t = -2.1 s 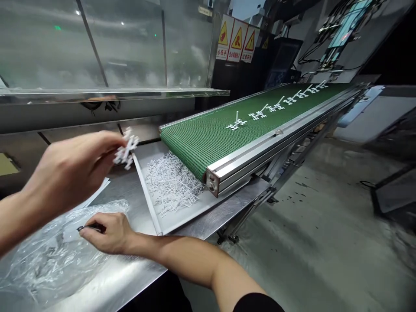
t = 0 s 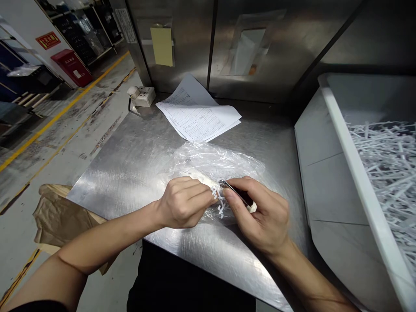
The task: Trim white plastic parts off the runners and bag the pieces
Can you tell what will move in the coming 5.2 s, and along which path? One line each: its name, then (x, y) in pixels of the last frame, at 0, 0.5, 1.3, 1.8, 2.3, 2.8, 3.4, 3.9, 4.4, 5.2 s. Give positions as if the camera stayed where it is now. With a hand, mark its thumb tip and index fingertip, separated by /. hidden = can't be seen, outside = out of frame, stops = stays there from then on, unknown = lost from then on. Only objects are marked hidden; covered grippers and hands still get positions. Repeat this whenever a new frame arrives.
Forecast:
small metal clippers: (234, 190) (226, 186) (229, 191) (229, 193) (223, 183) (233, 185) (226, 189) (226, 190) (226, 188) (223, 182)
white plastic runner: (219, 198) (220, 198) (215, 196) (214, 195) (218, 195) (206, 184) (206, 187) (206, 187) (207, 187) (210, 184)
left hand: (213, 196)/(208, 205) (214, 197)/(208, 204) (210, 193)/(205, 201) (210, 194)/(204, 203) (212, 192)/(210, 196) (207, 182)/(206, 191) (204, 186)/(202, 196) (204, 186)/(201, 196) (207, 185)/(204, 196) (207, 181)/(202, 188)

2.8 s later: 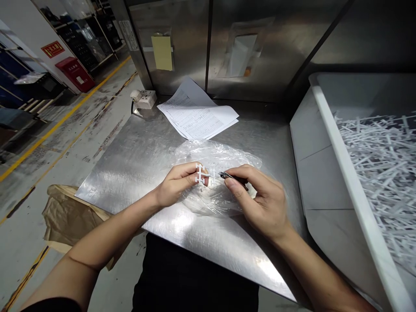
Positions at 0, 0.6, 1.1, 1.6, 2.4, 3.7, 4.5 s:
small metal clippers: (231, 177) (225, 181) (224, 182) (225, 181) (222, 176) (218, 183) (228, 175)
white plastic runner: (205, 177) (206, 180) (206, 179) (206, 180) (210, 178) (208, 182) (215, 185)
left hand: (206, 175)/(206, 184) (204, 180)/(202, 189) (204, 179)/(201, 189) (207, 178)/(204, 189) (207, 175)/(203, 182) (205, 178)/(202, 185) (214, 186)/(208, 192)
right hand: (229, 179)/(225, 180) (223, 183)/(219, 185) (224, 184)/(218, 186) (223, 184)/(218, 185) (223, 177)/(221, 183) (216, 181)/(218, 190) (225, 176)/(223, 178)

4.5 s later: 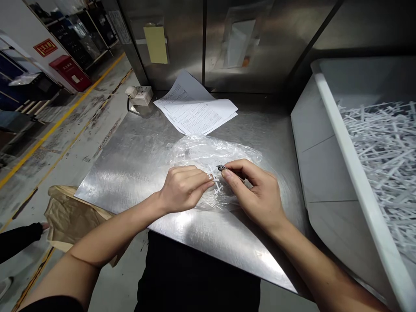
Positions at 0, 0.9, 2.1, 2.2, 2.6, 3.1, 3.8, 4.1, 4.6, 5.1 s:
small metal clippers: (227, 170) (226, 174) (224, 180) (223, 180) (224, 180) (223, 180) (226, 169) (225, 169) (224, 175) (225, 175)
white plastic runner: (214, 181) (217, 185) (212, 180) (211, 181) (211, 181) (211, 182) (215, 177) (213, 178) (205, 172) (208, 172)
left hand: (213, 182)/(207, 188) (214, 185)/(212, 191) (211, 183)/(206, 193) (210, 183)/(206, 192) (209, 183)/(207, 192) (208, 182)/(205, 192) (208, 180)/(214, 180) (210, 180)/(215, 183) (205, 171)/(204, 180) (208, 170)/(208, 181)
right hand: (224, 171)/(222, 174) (221, 174)/(220, 176) (219, 180)/(217, 180) (218, 180)/(216, 182) (218, 179)/(216, 182) (218, 180)/(216, 183) (226, 169)/(225, 174) (226, 171)/(224, 173) (222, 175)/(219, 178) (221, 174)/(219, 178)

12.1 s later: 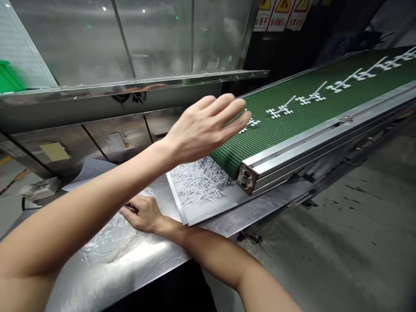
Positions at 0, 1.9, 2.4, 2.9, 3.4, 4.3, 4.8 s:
small metal clippers: (131, 207) (123, 209) (127, 207) (125, 213) (124, 214) (125, 216) (119, 218)
white plastic runner: (250, 124) (117, 225) (115, 222) (119, 224) (120, 225) stops
left hand: (232, 123)/(244, 120) (108, 229)/(118, 224) (111, 224)/(115, 223) (114, 225)/(116, 229) (115, 225)/(117, 229) (122, 226)/(120, 234) (118, 227)/(118, 234)
right hand: (118, 209)/(125, 210) (125, 212)/(118, 210) (125, 211)/(125, 206) (123, 216)/(122, 215) (122, 217)/(122, 216) (125, 217)/(126, 221) (120, 219)/(117, 219)

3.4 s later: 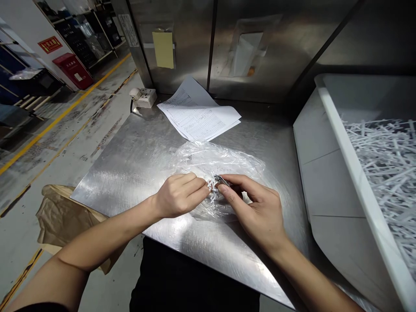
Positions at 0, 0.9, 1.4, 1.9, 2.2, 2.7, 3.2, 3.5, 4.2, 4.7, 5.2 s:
white plastic runner: (213, 190) (215, 192) (212, 190) (213, 187) (211, 187) (210, 190) (213, 195) (215, 195) (206, 176) (206, 177) (208, 179)
left hand: (208, 187)/(207, 192) (213, 192)/(206, 197) (208, 189)/(204, 195) (205, 187)/(203, 194) (204, 186)/(199, 195) (207, 188)/(199, 197) (209, 189)/(199, 198) (211, 190)/(204, 196) (206, 178)/(207, 182) (204, 179)/(207, 182) (205, 179)/(201, 188)
right hand: (221, 184)/(217, 179) (221, 183)/(216, 186) (217, 186)/(214, 183) (220, 183)/(218, 176) (216, 187)/(217, 187) (215, 191)/(215, 189) (217, 189)/(217, 193) (216, 184)/(220, 193) (223, 183)/(220, 184) (222, 184)/(219, 186) (218, 185)/(219, 192)

